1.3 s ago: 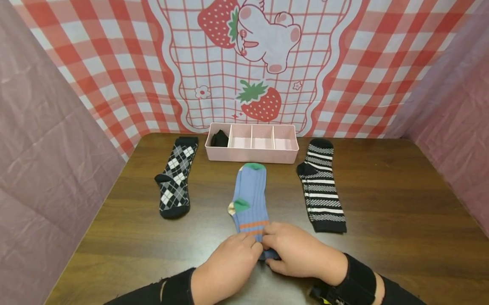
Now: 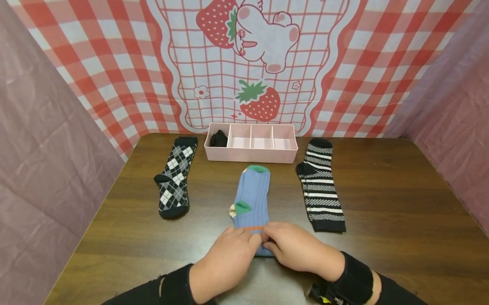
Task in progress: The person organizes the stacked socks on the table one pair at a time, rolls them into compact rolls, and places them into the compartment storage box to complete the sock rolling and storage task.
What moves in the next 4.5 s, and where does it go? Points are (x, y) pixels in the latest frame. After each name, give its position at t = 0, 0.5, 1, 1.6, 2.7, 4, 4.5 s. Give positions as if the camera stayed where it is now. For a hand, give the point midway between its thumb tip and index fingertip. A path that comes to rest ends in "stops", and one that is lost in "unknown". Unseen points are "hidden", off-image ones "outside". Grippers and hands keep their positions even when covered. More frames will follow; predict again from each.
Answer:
left hand: (258, 248) (257, 239) (252, 234) (253, 236) (254, 235) (252, 239) (255, 248)

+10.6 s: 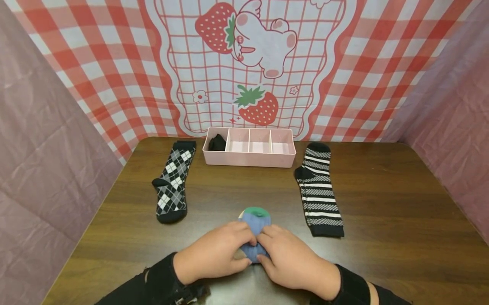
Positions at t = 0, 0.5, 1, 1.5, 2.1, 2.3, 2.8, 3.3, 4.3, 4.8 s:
blue socks with green toes and orange stripes: (254, 236) (254, 236) (253, 240) (252, 243) (249, 248) (248, 251) (247, 252) (252, 250) (255, 249) (257, 250)
left hand: (257, 252) (254, 248) (253, 247) (253, 244) (252, 239) (251, 238) (251, 238) (253, 242) (256, 251) (256, 253)

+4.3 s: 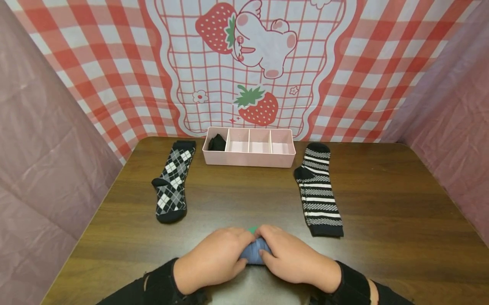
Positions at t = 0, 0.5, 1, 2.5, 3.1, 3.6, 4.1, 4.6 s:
blue socks with green toes and orange stripes: (255, 249) (257, 250) (255, 247) (250, 248) (263, 246) (265, 242) (264, 241) (261, 240)
left hand: (256, 250) (256, 253) (256, 242) (244, 241) (258, 249) stops
right hand: (260, 244) (262, 245) (258, 239) (265, 243) (264, 233) (266, 233) (270, 235) (266, 233)

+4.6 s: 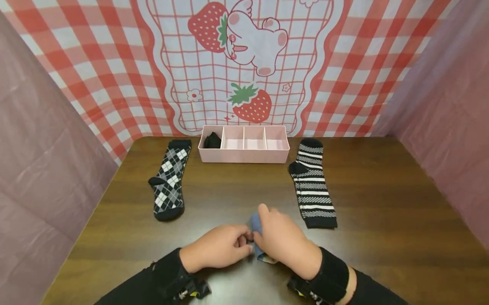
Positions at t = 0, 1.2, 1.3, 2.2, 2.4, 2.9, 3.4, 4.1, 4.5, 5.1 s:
blue socks with green toes and orange stripes: (258, 234) (258, 233) (259, 233) (260, 232) (259, 232) (260, 232) (257, 233) (253, 194) (249, 146) (234, 125)
left hand: (257, 244) (204, 132) (206, 133) stops
right hand: (263, 226) (263, 226) (263, 227) (264, 226) (263, 226) (265, 226) (263, 233) (259, 189) (254, 139) (245, 118)

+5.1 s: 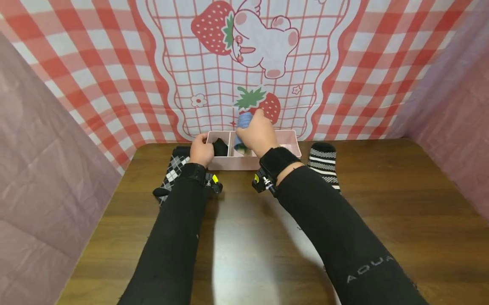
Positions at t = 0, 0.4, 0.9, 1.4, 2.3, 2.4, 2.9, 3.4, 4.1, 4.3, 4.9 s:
blue socks with green toes and orange stripes: (241, 130) (238, 136) (236, 137) (235, 138) (239, 141) (238, 141) (237, 143) (238, 144) stops
left hand: (214, 138) (214, 138) (214, 138) (214, 138) (215, 139) (215, 139) (215, 139) (221, 127) (204, 140) (192, 156) (185, 166)
right hand: (252, 123) (249, 129) (239, 137) (238, 147) (236, 149) (236, 148) (236, 153) (240, 158) (202, 197) (193, 212) (180, 228)

